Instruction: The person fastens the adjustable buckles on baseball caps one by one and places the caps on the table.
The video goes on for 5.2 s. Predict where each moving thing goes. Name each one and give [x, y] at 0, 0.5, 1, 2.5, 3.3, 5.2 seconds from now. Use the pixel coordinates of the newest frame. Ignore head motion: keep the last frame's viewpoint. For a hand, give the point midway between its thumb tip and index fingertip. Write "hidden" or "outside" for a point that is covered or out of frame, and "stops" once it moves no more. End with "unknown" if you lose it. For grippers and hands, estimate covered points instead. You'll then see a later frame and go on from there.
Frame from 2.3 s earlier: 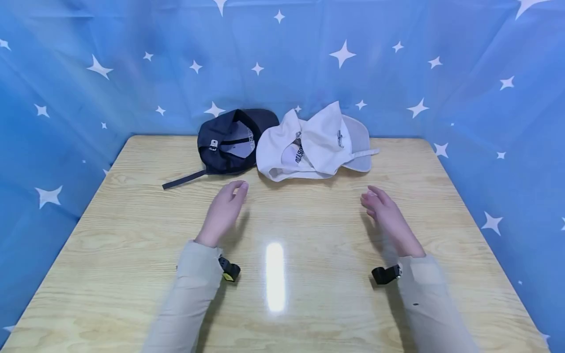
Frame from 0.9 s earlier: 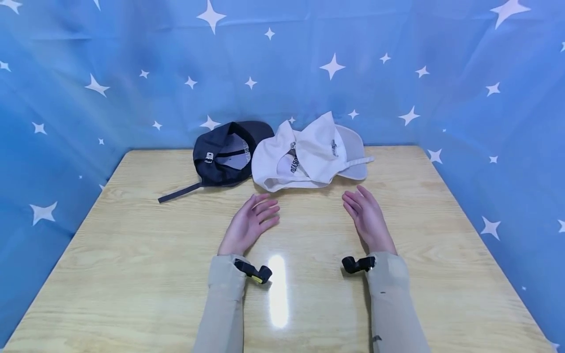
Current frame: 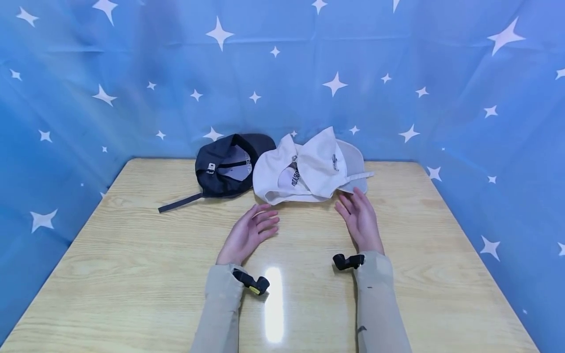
white COLORADO baseball cap: [328, 165] [328, 165] [329, 165] [328, 160] [288, 193] [278, 183]
left hand: [270, 207] [269, 207] [271, 207] [285, 213] [280, 214] unknown
right hand: [362, 192] [361, 191] [362, 190] [357, 189] [327, 201] [309, 175]

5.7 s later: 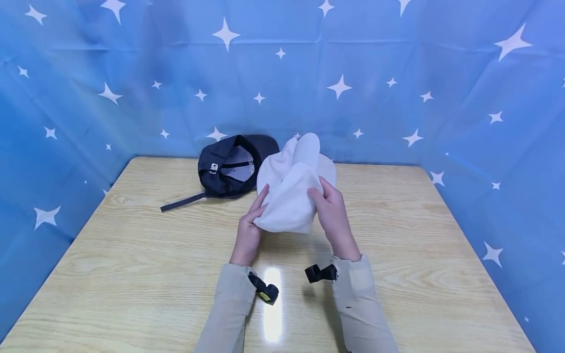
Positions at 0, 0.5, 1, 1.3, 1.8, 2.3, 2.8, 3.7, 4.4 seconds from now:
left hand: [279, 208] [268, 195] [256, 196] [257, 196] [259, 197] [271, 204] [292, 224] [286, 217] [282, 215]
right hand: [316, 182] [323, 183] [330, 190] [331, 191] [332, 192] [334, 189] [330, 188] [323, 222] [303, 233]

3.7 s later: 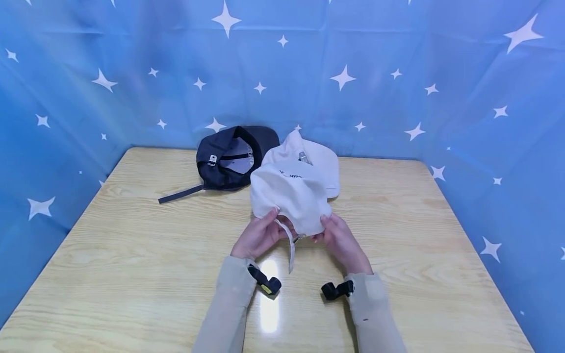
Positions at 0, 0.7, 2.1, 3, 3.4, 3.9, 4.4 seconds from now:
white COLORADO baseball cap: [290, 196] [287, 192] [295, 192] [297, 189] stops
left hand: [288, 212] [283, 209] [297, 232] [285, 215] [274, 210] [276, 211] [290, 216]
right hand: [325, 216] [304, 227] [334, 217] [337, 218] [323, 215] [318, 217] [322, 219]

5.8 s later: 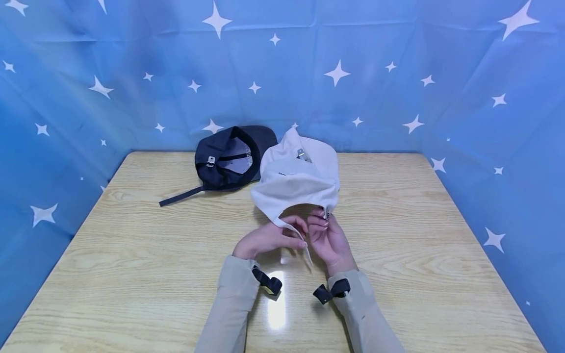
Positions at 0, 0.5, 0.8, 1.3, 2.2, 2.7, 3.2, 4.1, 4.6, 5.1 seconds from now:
white COLORADO baseball cap: [294, 192] [296, 193] [296, 192] [296, 188] [295, 179] [294, 178] [293, 178] [293, 184] stops
left hand: [313, 240] [313, 252] [309, 240] [305, 221] [298, 204] [291, 194] [290, 194] [301, 198] [304, 201] [308, 206]
right hand: [333, 212] [335, 211] [336, 211] [333, 211] [335, 210] [327, 208] [323, 208] [322, 205] stops

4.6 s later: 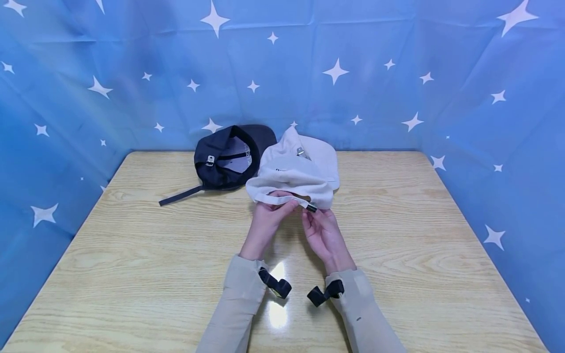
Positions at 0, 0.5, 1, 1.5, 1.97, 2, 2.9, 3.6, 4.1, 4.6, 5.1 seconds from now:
left hand: [303, 200] [307, 204] [305, 200] [300, 196] [295, 194] [295, 194] [297, 192] [299, 194] [301, 194] [297, 195] [290, 194]

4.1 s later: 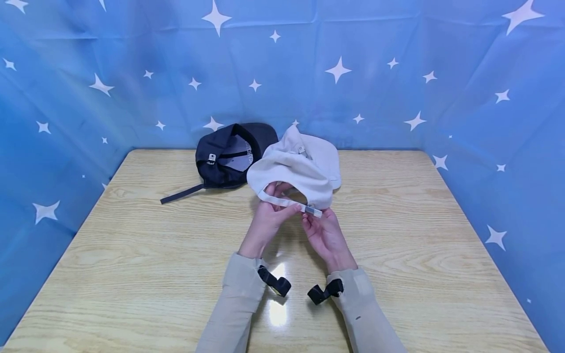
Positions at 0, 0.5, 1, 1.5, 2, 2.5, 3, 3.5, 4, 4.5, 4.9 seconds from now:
left hand: [302, 193] [299, 194] [291, 194] [293, 196] stops

